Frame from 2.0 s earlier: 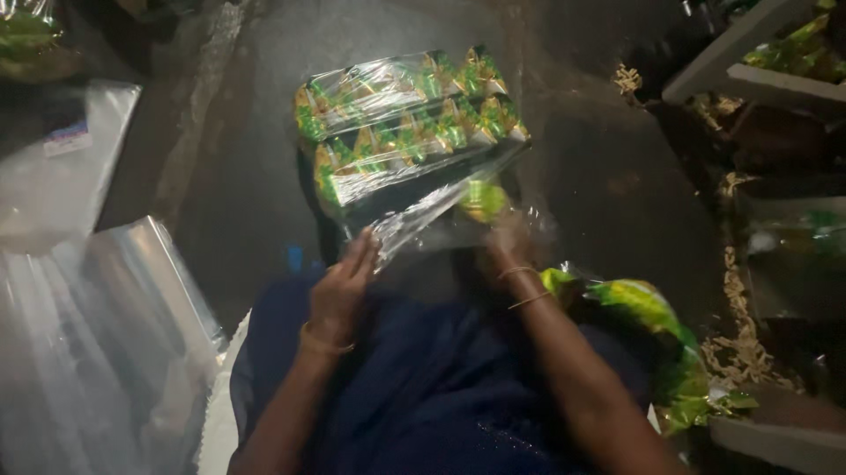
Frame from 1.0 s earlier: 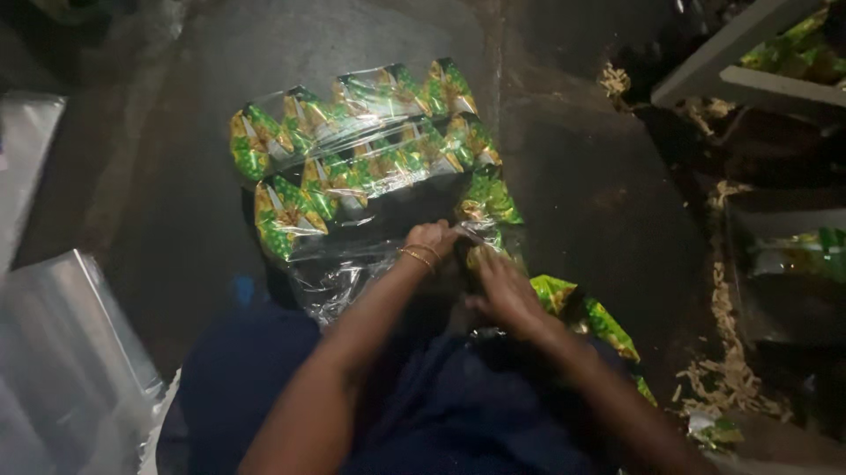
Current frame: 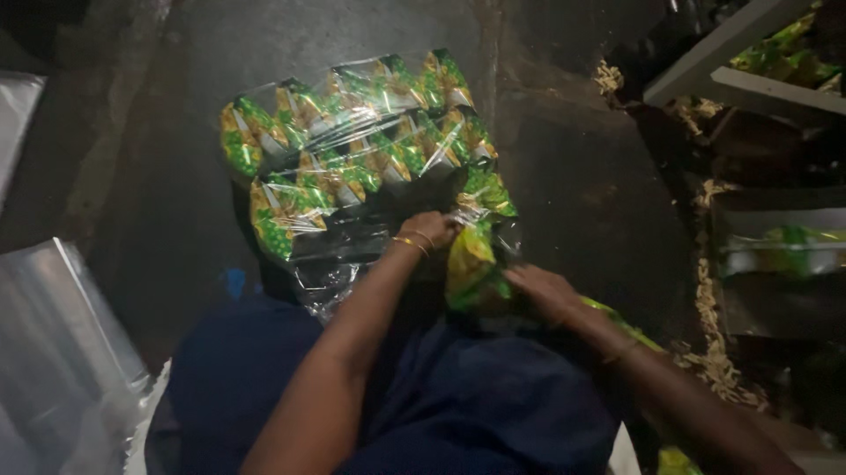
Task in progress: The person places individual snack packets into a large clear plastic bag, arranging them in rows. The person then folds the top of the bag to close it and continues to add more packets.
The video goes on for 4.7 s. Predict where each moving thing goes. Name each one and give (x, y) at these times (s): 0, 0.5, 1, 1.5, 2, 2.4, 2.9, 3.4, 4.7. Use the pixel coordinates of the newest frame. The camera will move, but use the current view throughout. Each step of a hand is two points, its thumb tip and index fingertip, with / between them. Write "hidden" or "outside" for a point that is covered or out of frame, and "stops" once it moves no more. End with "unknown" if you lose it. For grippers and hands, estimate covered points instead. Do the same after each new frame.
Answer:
large clear plastic bag: (368, 172) (369, 176) (376, 177) (372, 173) (383, 173) (383, 169) (382, 167) (381, 163) (389, 153)
strip of green snack packets: (492, 277) (461, 249) (470, 237) (461, 218) (492, 275) (459, 288) (434, 275) (435, 242) (492, 274)
left hand: (453, 231)/(452, 224) (440, 211)/(445, 214) (425, 238)/(437, 226) (410, 264)/(427, 246) (401, 264)/(416, 241) (393, 256)/(416, 238) (403, 259)/(417, 235) (385, 252)/(393, 224) (391, 273)/(397, 252)
right hand: (523, 290)/(498, 270) (460, 287)/(461, 238) (439, 263)/(452, 218) (428, 240)/(445, 221) (537, 299)/(530, 263) (494, 304)/(478, 299) (458, 307)/(437, 305) (407, 266)/(418, 226) (516, 304)/(521, 248)

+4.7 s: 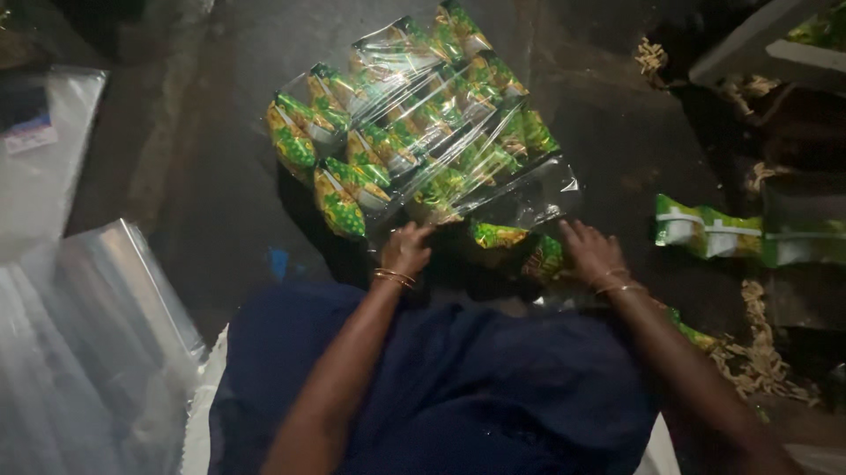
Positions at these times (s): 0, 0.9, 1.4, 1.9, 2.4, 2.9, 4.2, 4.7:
large clear plastic bag: (420, 132) (420, 134) (414, 137) (421, 128) (422, 120) (427, 120) (421, 113) (429, 132)
strip of green snack packets: (529, 248) (441, 242) (439, 227) (433, 217) (472, 248) (406, 280) (385, 201) (398, 208)
left hand: (427, 252)/(432, 231) (399, 253)/(391, 230) (398, 246)/(382, 228) (400, 244)/(385, 218) (397, 233)/(376, 205) (394, 230)/(383, 212) (377, 240)/(372, 210) (387, 262)/(391, 232)
right hand: (555, 277)/(558, 220) (449, 266)/(437, 218) (411, 248)/(411, 206) (404, 232)/(420, 190) (530, 296)/(516, 252) (419, 270)/(387, 259) (378, 235)/(398, 195) (394, 269)/(406, 262)

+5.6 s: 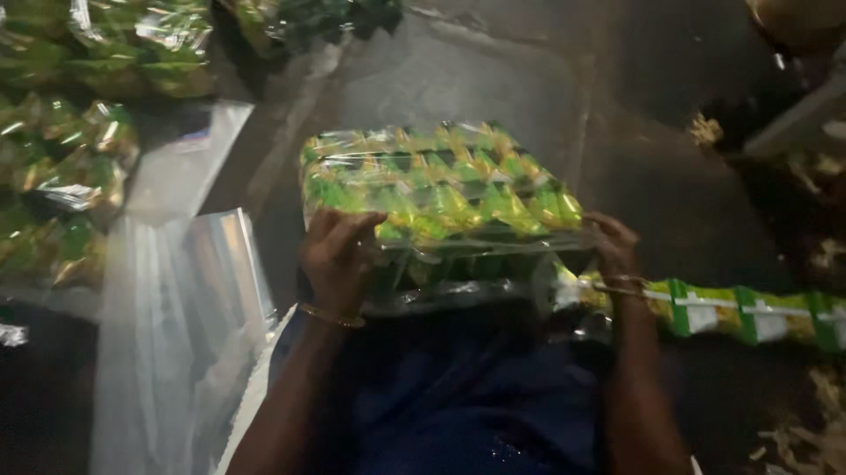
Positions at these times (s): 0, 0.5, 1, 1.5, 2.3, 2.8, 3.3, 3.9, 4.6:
large clear plastic bag: (443, 198) (445, 96) hidden hidden hidden hidden hidden hidden hidden
strip of green snack packets: (443, 214) (458, 126) hidden hidden hidden hidden hidden hidden hidden
large clear plastic bag: (588, 323) (562, 320) (543, 317) (528, 315) (605, 252) (524, 287) (500, 280) (524, 320) (522, 340)
left hand: (370, 238)/(380, 211) (160, 87)/(145, 96) unknown
right hand: (583, 223)/(586, 212) (432, 83)/(422, 45) (443, 64)/(427, 41) (529, 314)/(535, 303) (635, 198)/(642, 202) (615, 364)/(629, 323) (600, 277)/(610, 256) (702, 316)/(689, 314) (612, 338)/(630, 303)

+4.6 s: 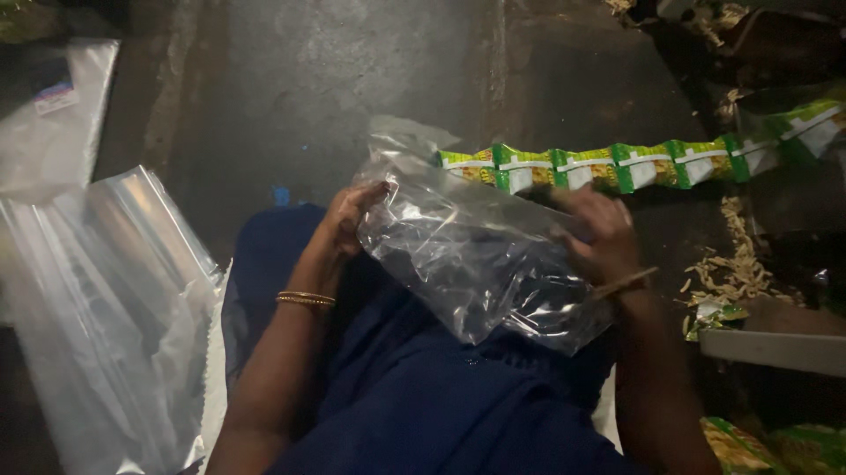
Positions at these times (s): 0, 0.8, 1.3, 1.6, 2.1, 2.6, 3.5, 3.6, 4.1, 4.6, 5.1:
large clear plastic bag: (476, 251) (654, 249) (549, 236) (446, 208) (424, 228) (418, 243) (446, 249) (446, 251) (455, 266) (484, 272) (478, 276)
left hand: (375, 189)/(387, 185) (530, 299)/(575, 273) (445, 217)/(445, 174) (326, 182)/(305, 142) (294, 185)/(292, 163) (294, 196)/(288, 169) (446, 234)/(445, 208) (480, 250)/(481, 199) (498, 242)/(504, 232) (518, 273)/(499, 265) (514, 301)/(504, 292)
right hand: (561, 228)/(574, 190) (541, 301)/(541, 296) (447, 321)/(454, 314) (461, 323)/(464, 311) (445, 339)/(452, 330) (508, 279)/(483, 248) (573, 255)/(576, 242) (582, 247)/(585, 241) (614, 245)/(627, 239) (602, 370)/(604, 341) (550, 301)/(548, 306)

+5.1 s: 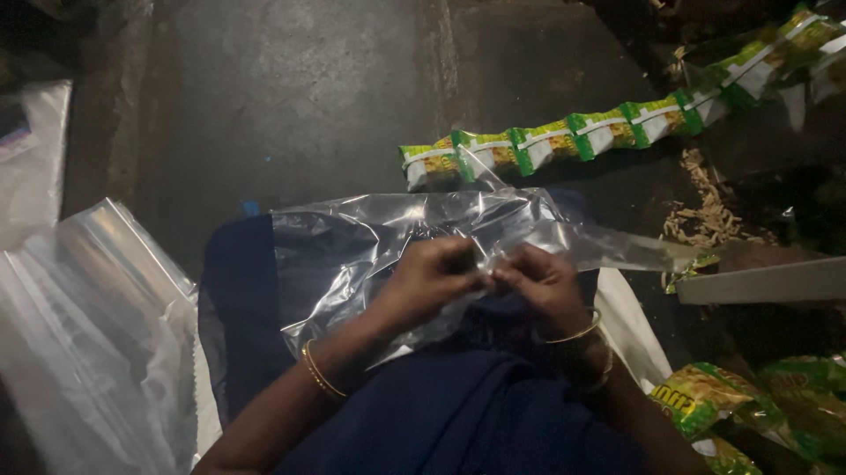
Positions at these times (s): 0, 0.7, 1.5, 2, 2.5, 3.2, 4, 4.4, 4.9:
large clear plastic bag: (436, 257) (499, 216) (238, 204) (328, 119) (311, 90) (351, 108) (418, 95) (493, 126) (365, 159)
strip of green snack packets: (608, 132) (608, 132) (569, 126) (565, 165) (543, 181) (543, 171) (574, 119) (591, 114) (584, 162)
left hand: (473, 275)/(463, 268) (355, 186)/(364, 172) (109, 172)/(40, 153) (327, 182)/(289, 153) (271, 155)/(248, 157) (273, 159)/(234, 135) (508, 258)/(540, 226) (306, 161)/(275, 132) (263, 166)/(251, 161)
right hand: (508, 270)/(507, 275) (681, 225)/(681, 242) (446, 197)/(427, 177) (431, 146)/(432, 137) (411, 186)/(395, 173) (407, 219)/(382, 170) (382, 106)/(406, 39) (394, 131)/(415, 91) (378, 128)/(396, 79)

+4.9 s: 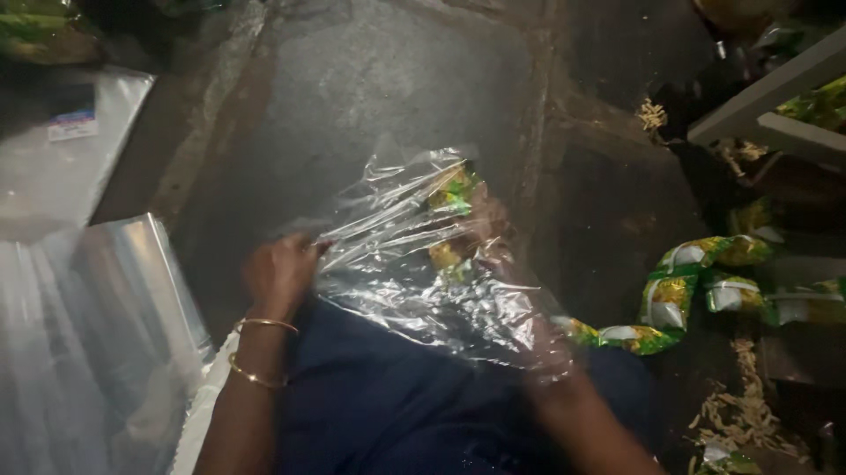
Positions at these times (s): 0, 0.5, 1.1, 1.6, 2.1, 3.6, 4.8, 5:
large clear plastic bag: (430, 264) (430, 263) (414, 244) (433, 261) (411, 243) (397, 221) (435, 229) (436, 224)
strip of green snack packets: (641, 336) (640, 338) (630, 312) (619, 305) (600, 300) (572, 296) (562, 318) (567, 315)
left hand: (329, 247)/(317, 235) (381, 260)/(407, 251) (399, 244)/(402, 231) (401, 246)/(405, 233) (386, 234)/(389, 218) (375, 219)/(367, 209) (437, 288)/(433, 265) (416, 264)/(416, 251)
right hand: (447, 229)/(481, 190) (441, 199)/(458, 197) (469, 298)/(475, 253) (461, 316)/(449, 278) (436, 240)/(428, 218) (410, 241)/(393, 221) (400, 222)/(405, 193) (426, 257)/(422, 224)

